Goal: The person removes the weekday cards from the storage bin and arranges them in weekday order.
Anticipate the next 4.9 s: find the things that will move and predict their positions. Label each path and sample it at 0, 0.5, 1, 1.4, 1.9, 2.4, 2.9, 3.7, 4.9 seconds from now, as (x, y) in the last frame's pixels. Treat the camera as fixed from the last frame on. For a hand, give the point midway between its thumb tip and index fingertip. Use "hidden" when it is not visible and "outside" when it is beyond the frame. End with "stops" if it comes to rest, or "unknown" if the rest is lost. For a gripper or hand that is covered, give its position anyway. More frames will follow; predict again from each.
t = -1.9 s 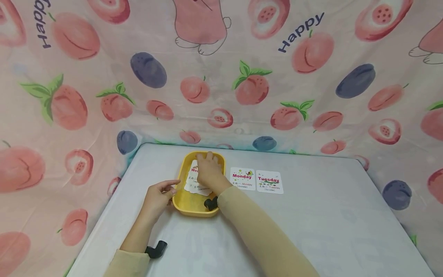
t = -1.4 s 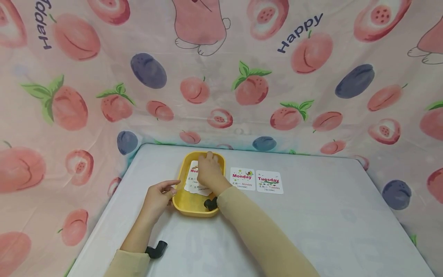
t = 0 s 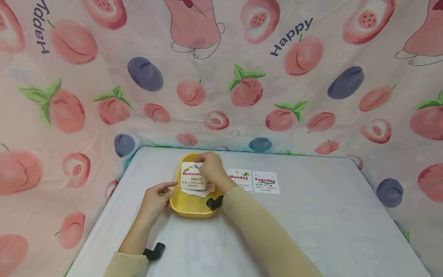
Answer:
Wednesday card: (193, 176) (197, 174) (204, 171) (214, 170) (228, 173) (246, 175) (261, 179) (284, 183) (293, 184)
right hand: (201, 164) (206, 162) (212, 158) (222, 158) (236, 160) (253, 162) (267, 166) (289, 171) (298, 173)

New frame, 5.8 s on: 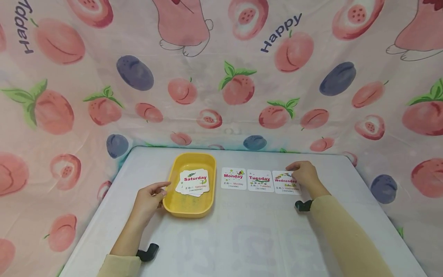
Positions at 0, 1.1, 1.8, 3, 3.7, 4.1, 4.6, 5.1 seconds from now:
right hand: (291, 172) (289, 165) (277, 157) (234, 159) (213, 162) (202, 161) (192, 163) (187, 163)

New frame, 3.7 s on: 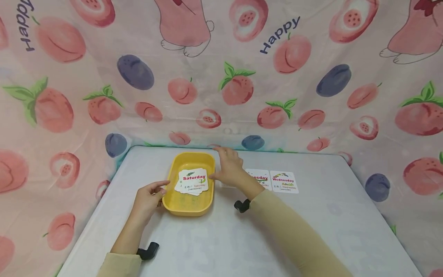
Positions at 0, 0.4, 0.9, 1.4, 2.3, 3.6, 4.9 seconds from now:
Saturday card: (194, 180) (194, 180) (194, 180) (194, 180) (192, 181) (191, 175) (190, 172)
right hand: (212, 161) (202, 160) (192, 162) (187, 162) (188, 172) (189, 171) (189, 163)

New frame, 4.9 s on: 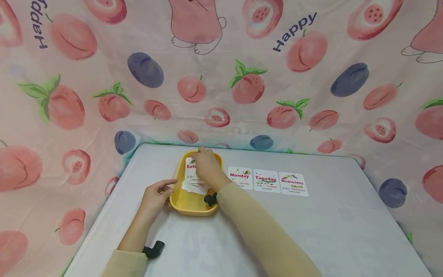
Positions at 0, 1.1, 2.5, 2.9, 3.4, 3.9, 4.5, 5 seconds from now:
Saturday card: (198, 171) (198, 165) (221, 163) (231, 167) (247, 176) (265, 187) (282, 200) (295, 209)
right hand: (197, 162) (201, 156) (225, 153) (236, 156) (252, 166) (271, 176) (286, 190) (297, 198)

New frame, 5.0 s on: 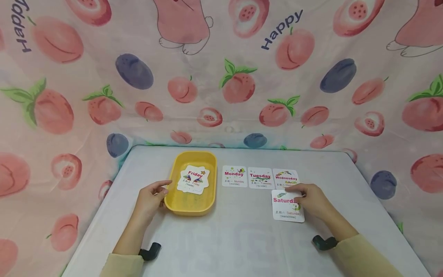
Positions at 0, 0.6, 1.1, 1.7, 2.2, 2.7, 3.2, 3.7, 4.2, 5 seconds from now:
right hand: (291, 195) (296, 197) (296, 196) (297, 196) (297, 190) (286, 184) (273, 180) (258, 173) (237, 162) (209, 156)

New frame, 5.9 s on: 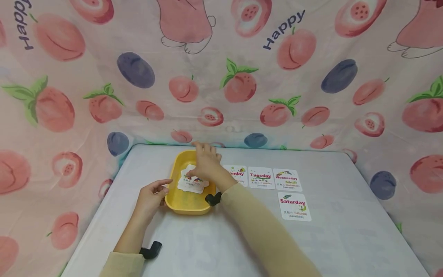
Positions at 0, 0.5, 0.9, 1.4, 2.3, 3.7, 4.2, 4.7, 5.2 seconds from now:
Friday card: (194, 179) (194, 179) (193, 178) (192, 177) (193, 174) (191, 170) (192, 169) (191, 166) (195, 164)
right hand: (191, 158) (188, 165) (189, 170) (189, 170) (189, 169) (189, 162) (192, 160) (192, 156) (198, 154)

